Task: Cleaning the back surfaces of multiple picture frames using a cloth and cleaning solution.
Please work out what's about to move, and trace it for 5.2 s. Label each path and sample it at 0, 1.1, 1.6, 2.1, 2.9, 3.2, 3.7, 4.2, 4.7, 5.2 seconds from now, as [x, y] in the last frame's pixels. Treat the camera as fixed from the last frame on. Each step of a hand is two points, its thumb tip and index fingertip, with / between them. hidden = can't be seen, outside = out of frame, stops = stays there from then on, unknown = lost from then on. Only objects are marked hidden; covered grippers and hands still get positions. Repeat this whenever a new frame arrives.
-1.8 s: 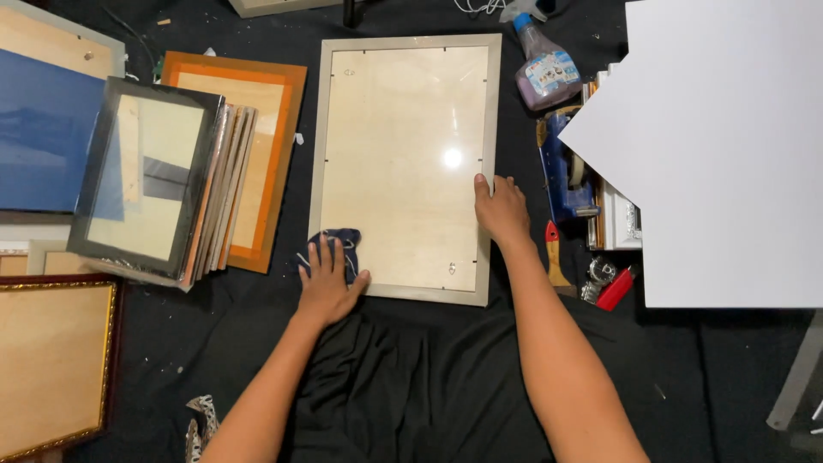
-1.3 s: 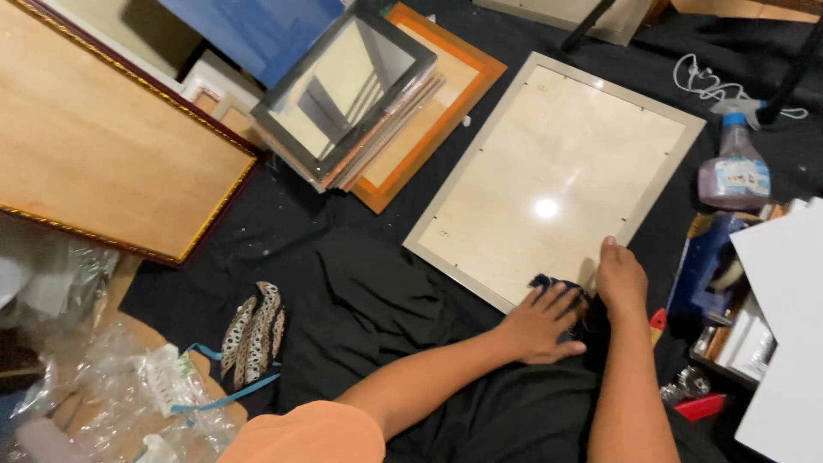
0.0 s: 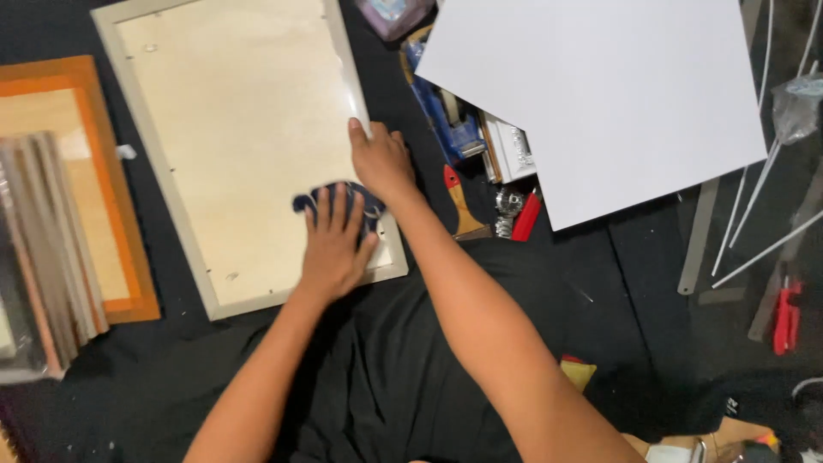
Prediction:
gold picture frame with beige backing: [251, 144] [259, 165] [253, 159] [251, 191] [319, 188] [301, 193] [224, 188] [139, 210] [206, 182] [256, 151]
dark blue patterned cloth: [338, 208] [415, 223] [401, 227] [401, 227] [401, 227] [401, 227] [401, 227] [401, 227] [401, 227] [433, 198]
left hand: [376, 234]/[362, 195] [201, 255]/[188, 247] [187, 234]/[172, 228] [185, 243]/[186, 234] [233, 260]/[242, 230] [225, 250]/[243, 218] [194, 250]/[224, 210] [90, 271]/[151, 231] [181, 243]/[200, 231] [219, 227]/[198, 212]
right hand: [351, 121]/[368, 129] [427, 202]/[432, 164] [346, 168]/[382, 157] [311, 209]/[330, 179] [355, 185]/[363, 132] [328, 189]/[333, 142] [215, 187]/[222, 129] [97, 250]/[122, 202] [384, 204]/[410, 163] [434, 199]/[446, 165]

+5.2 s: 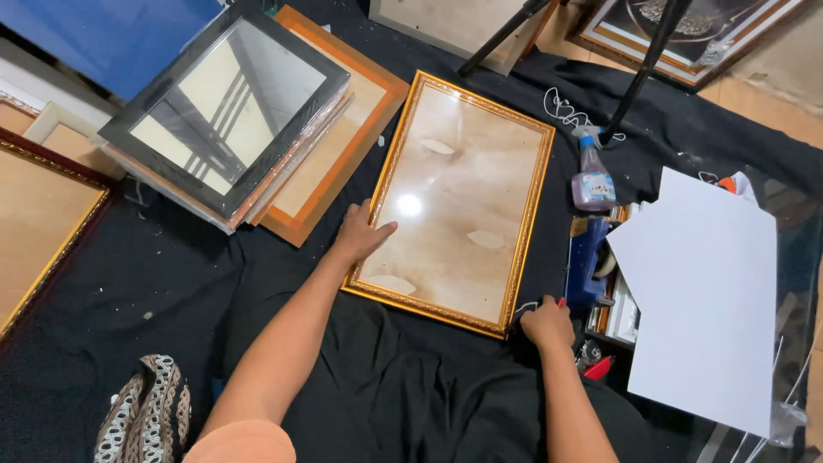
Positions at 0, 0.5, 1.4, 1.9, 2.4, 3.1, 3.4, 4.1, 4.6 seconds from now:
dark blue patterned cloth: [526, 313] [505, 297] [506, 310] [404, 271] [519, 306] [524, 252] [475, 247] [531, 234] [436, 177]
left hand: [396, 224]/[372, 204] [402, 229]/[381, 206] [398, 233]/[380, 202] [389, 220]/[380, 205] [399, 226]/[390, 212] [384, 221]/[378, 208] [386, 216]/[381, 208] [388, 222]/[382, 196] [386, 236]/[387, 201]
right hand: [535, 313]/[548, 297] [524, 302]/[526, 294] [466, 306]/[502, 291] [370, 299]/[375, 264] [477, 279]/[503, 274] [481, 247]/[505, 231] [440, 235]/[465, 227] [496, 218]/[522, 212] [400, 192]/[414, 166]

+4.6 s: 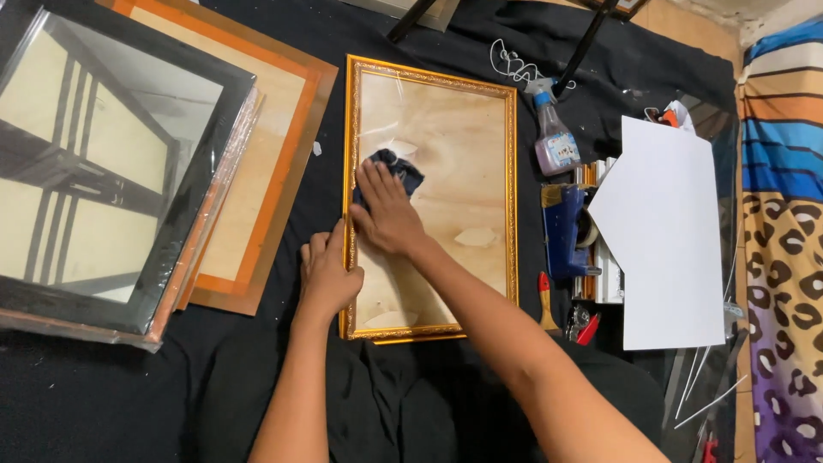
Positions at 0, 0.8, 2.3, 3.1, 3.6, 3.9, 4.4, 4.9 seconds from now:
gold picture frame with beige backing: [432, 199] [430, 199] [431, 213] [420, 214] [412, 194] [422, 189] [426, 187] [431, 197]
dark blue patterned cloth: [390, 176] [419, 227] [492, 300] [364, 291] [364, 162] [368, 85] [456, 100] [485, 212]
left hand: [355, 271]/[341, 223] [347, 260]/[341, 228] [354, 254]/[331, 230] [349, 242]/[321, 219] [338, 226]/[304, 213] [347, 231]/[316, 212] [350, 248]/[329, 217] [351, 255]/[334, 227]
right hand: [352, 206]/[360, 168] [377, 249]/[394, 212] [471, 335]/[473, 283] [328, 338]/[324, 292] [325, 188]/[338, 155] [333, 98]/[344, 72] [447, 94]/[459, 76] [476, 219]/[488, 194]

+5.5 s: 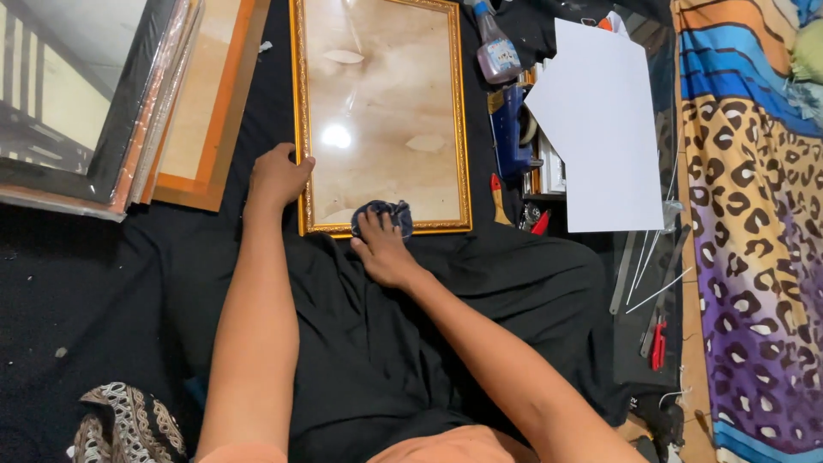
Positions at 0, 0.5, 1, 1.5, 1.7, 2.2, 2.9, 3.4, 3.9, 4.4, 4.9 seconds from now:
gold picture frame with beige backing: [382, 113] [377, 116] [375, 111] [375, 97] [377, 90] [383, 86] [393, 112] [409, 123] [425, 115] [420, 114] [393, 118]
dark blue patterned cloth: [382, 220] [440, 210] [389, 176] [337, 140] [376, 81] [335, 1] [449, 141] [448, 187] [442, 188] [451, 200] [387, 215]
left hand: [310, 159]/[290, 149] [309, 152]/[290, 144] [307, 153]/[289, 147] [298, 143]/[292, 138] [300, 144]/[293, 138] [312, 144]/[296, 132] [313, 158]/[296, 139] [412, 222]/[408, 187] [460, 234]/[442, 201] [461, 247]/[464, 218] [417, 265]/[386, 235]
right hand: [356, 238]/[365, 214] [399, 203]/[429, 194] [368, 185]/[374, 156] [318, 160]/[320, 128] [356, 88]/[363, 63] [304, 13]/outside [426, 143]/[441, 124] [479, 169]/[478, 154] [500, 120]/[487, 130] [484, 124]/[477, 129] [461, 158]/[463, 162]

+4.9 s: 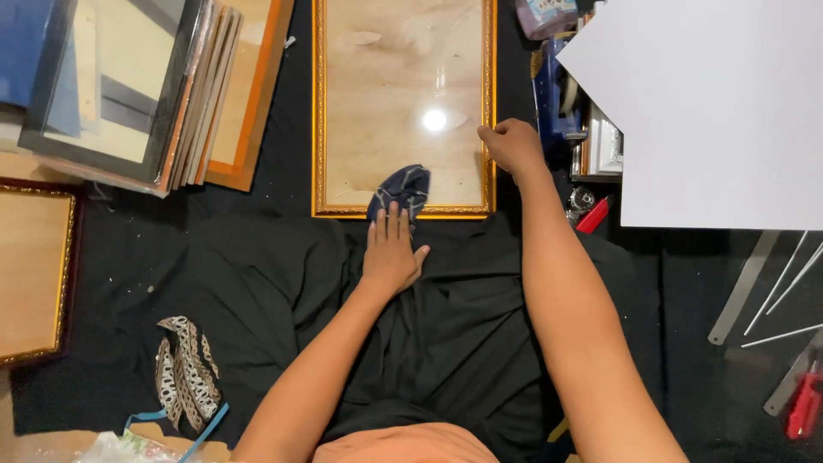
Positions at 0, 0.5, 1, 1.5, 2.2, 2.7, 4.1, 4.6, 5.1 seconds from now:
gold picture frame with beige backing: [404, 93] [408, 86] [412, 82] [408, 83] [405, 81] [405, 90] [408, 86] [413, 81] [414, 75]
dark blue patterned cloth: [400, 194] [323, 185] [323, 117] outside [483, 1] [448, 188] [341, 132] [441, 88] outside
left hand: [428, 248]/[402, 215] [386, 198]/[330, 192] [372, 131]/[326, 113] [378, 14]/outside [506, 58]/[495, 27] [461, 249]/[456, 208] [370, 160]/[347, 141] [478, 128]/[464, 86] [482, 7]/outside
right hand: [480, 131]/[491, 135] [475, 134]/[492, 134] [483, 127]/[501, 132] [481, 117]/[501, 125] [493, 125]/[495, 131] [497, 137]/[498, 140] [490, 122]/[494, 125] [495, 97]/[495, 111] [492, 94]/[489, 113]

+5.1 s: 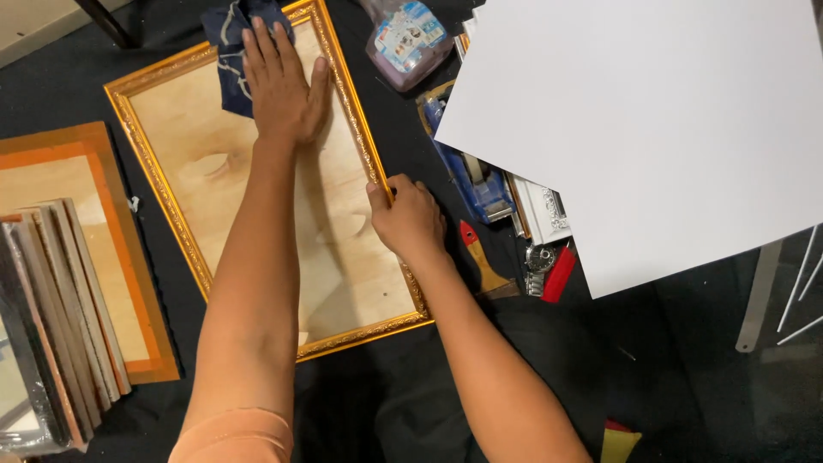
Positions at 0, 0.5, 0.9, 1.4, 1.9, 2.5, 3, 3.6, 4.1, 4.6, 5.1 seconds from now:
gold picture frame with beige backing: [276, 186] [268, 211] [272, 221] [276, 194] [279, 187] [275, 223] [273, 230] [271, 239] [277, 220] [280, 200] [283, 228]
dark blue patterned cloth: [247, 54] [196, 256] [303, 313] [312, 93] [204, 82] [221, 344] [317, 349] [329, 332] [332, 214] [285, 64] [339, 296]
left hand: [320, 63]/[277, 27] [258, 262]/[229, 232] [377, 333]/[330, 293] [377, 137]/[352, 85] [249, 76]/[239, 43] [291, 346]/[246, 325] [382, 375]/[346, 333] [424, 354]/[360, 312] [397, 242]/[364, 195] [356, 70]/[316, 45] [400, 324]/[370, 281]
right hand: [373, 185]/[385, 191] [371, 208]/[388, 203] [373, 222]/[389, 215] [381, 194]/[393, 189] [382, 195]/[391, 191] [385, 222]/[397, 207] [388, 246]/[402, 233] [340, 293]/[362, 264] [362, 220]/[393, 203] [355, 193]/[382, 184] [363, 207]/[391, 199]

